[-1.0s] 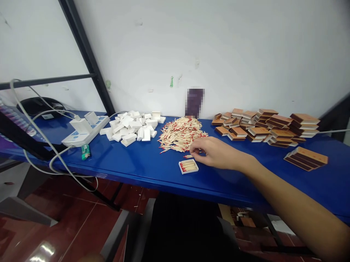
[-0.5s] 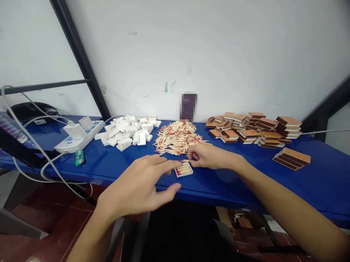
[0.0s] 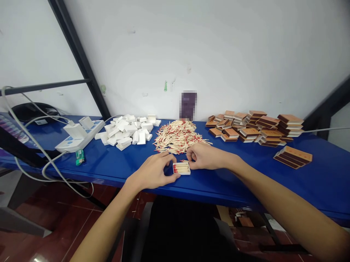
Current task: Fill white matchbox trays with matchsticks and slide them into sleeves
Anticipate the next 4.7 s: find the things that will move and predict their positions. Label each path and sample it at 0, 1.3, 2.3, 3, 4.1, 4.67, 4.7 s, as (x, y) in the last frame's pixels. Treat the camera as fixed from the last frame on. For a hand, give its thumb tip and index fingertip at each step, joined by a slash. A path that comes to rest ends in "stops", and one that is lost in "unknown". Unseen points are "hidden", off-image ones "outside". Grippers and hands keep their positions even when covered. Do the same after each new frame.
left hand: (179, 176)/(175, 167) (176, 167)/(177, 166) (176, 164)/(176, 167) (177, 162)/(177, 166) (167, 162)/(175, 152) (177, 172)/(183, 160) (177, 172)/(183, 160)
right hand: (191, 166)/(192, 166) (186, 167)/(187, 168) (182, 162)/(184, 166) (273, 138)/(273, 140) (250, 135)/(245, 128) (203, 176)/(200, 166) (201, 176)/(198, 166)

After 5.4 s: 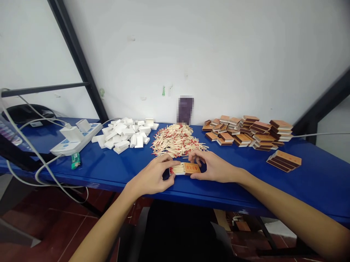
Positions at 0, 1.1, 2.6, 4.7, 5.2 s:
orange-brown matchbox sleeve: (192, 169) (193, 172) (190, 170) (297, 152) (294, 153)
left hand: (174, 174)/(184, 165) (177, 178)/(183, 166) (180, 177)/(184, 173) unknown
right hand: (191, 177)/(190, 163) (191, 181)/(186, 169) (188, 177)/(182, 166) (288, 152)/(292, 147) (256, 148)/(255, 144)

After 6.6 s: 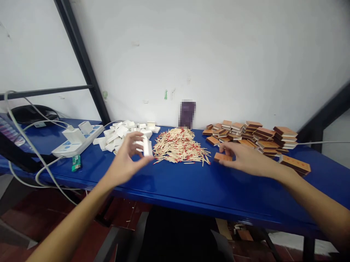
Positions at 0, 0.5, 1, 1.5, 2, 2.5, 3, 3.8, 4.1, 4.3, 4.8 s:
white matchbox tray: (147, 148) (179, 180) (181, 181) (180, 181) (180, 181) (181, 181) (183, 179) (184, 183) stops
orange-brown matchbox sleeve: (223, 158) (227, 169) stops
small bunch of red-tipped matchsticks: hidden hidden hidden (188, 164) (179, 175) (181, 179) (183, 179) (182, 182) stops
left hand: (152, 156)/(144, 135) (186, 191)/(177, 175) (180, 186)/(180, 179) (166, 161)/(158, 172) (165, 166)/(148, 178) (170, 166)/(165, 179) (183, 187)/(185, 170) (182, 189)/(183, 173) (182, 189)/(185, 173) (182, 190)/(185, 171) (182, 190)/(185, 165)
right hand: (220, 159)/(222, 155) (213, 158)/(206, 159) (208, 160)/(208, 162) (199, 167)/(199, 169) (184, 179)/(181, 180) (183, 174)/(183, 178) (189, 175)/(188, 176) (189, 184)/(190, 188) (190, 185)/(190, 189) (191, 183)/(194, 188) (193, 185)/(185, 188)

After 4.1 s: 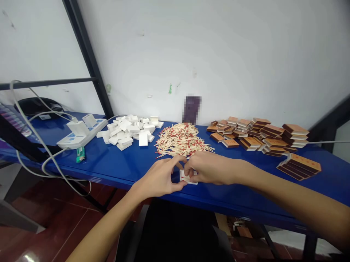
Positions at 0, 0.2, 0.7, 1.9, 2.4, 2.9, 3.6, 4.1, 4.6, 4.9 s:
white matchbox tray: (188, 178) (187, 177) (187, 176) (188, 179) (193, 174) (198, 175) (178, 177) (182, 179) stops
small bunch of red-tipped matchsticks: (186, 178) (186, 177) (185, 177) hidden (189, 166) (189, 166) (189, 166) (192, 166) (185, 167) (187, 167)
left hand: (185, 183)/(188, 167) (184, 183)/(188, 166) (184, 183)/(188, 159) (184, 185)/(184, 173) (184, 186)/(170, 184) (196, 200)/(199, 183) (179, 182)/(182, 180) (193, 187)/(186, 178) (157, 156)/(156, 154) (161, 156)/(158, 156)
right hand: (193, 179)/(193, 183) (193, 177)/(196, 182) (195, 180)/(188, 182) (195, 179)/(193, 184) (201, 168)/(199, 170) (204, 160)/(205, 162) (198, 166)/(198, 169) (190, 168)/(190, 168) (189, 166)/(188, 169) (197, 153)/(198, 158)

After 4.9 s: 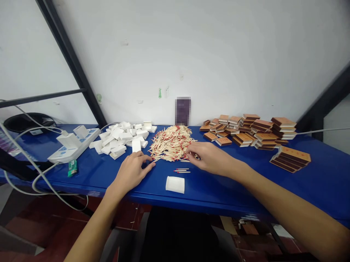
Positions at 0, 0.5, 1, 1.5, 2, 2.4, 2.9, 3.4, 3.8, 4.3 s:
small bunch of red-tipped matchsticks: (182, 170) (182, 170) (175, 173) (174, 170) (174, 170) (173, 171) (174, 172) (173, 171) (174, 173) (177, 173)
left hand: (155, 162)/(153, 162) (149, 165)/(150, 168) (165, 168)/(166, 172) (164, 166)/(171, 170) (165, 166)/(169, 170) (165, 167)/(173, 169) (164, 167)/(174, 166) (166, 168)/(175, 165) (165, 168)/(175, 165) (165, 166)/(165, 161)
right hand: (189, 156)/(191, 161) (188, 170)/(188, 168) (182, 173)/(183, 176) (180, 169)/(180, 171) (182, 169)/(181, 173) (179, 170)/(180, 172) (179, 171)/(178, 172) (180, 171)/(179, 173) (181, 172)/(181, 174) (182, 163)/(181, 165)

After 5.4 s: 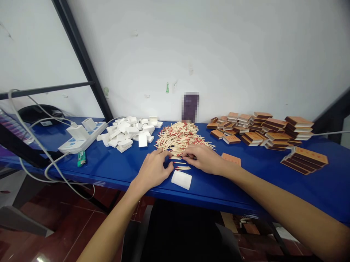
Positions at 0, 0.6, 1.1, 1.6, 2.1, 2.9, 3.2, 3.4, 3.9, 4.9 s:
left hand: (171, 162)/(172, 159) (170, 161)/(173, 160) (170, 161)/(174, 160) (175, 157)/(179, 156) (168, 157)/(172, 155) (167, 157)/(171, 158) (166, 158)/(172, 158) (166, 159)/(173, 159) (172, 161)/(177, 164) (179, 181)/(182, 165)
right hand: (184, 157)/(185, 161) (187, 156)/(187, 159) (191, 153)/(191, 155) (183, 156)/(178, 157) (183, 152)/(178, 153) (181, 160)/(181, 162) (180, 161)/(180, 164) (181, 159)/(181, 164) (184, 169)/(180, 165) (187, 164)/(182, 166)

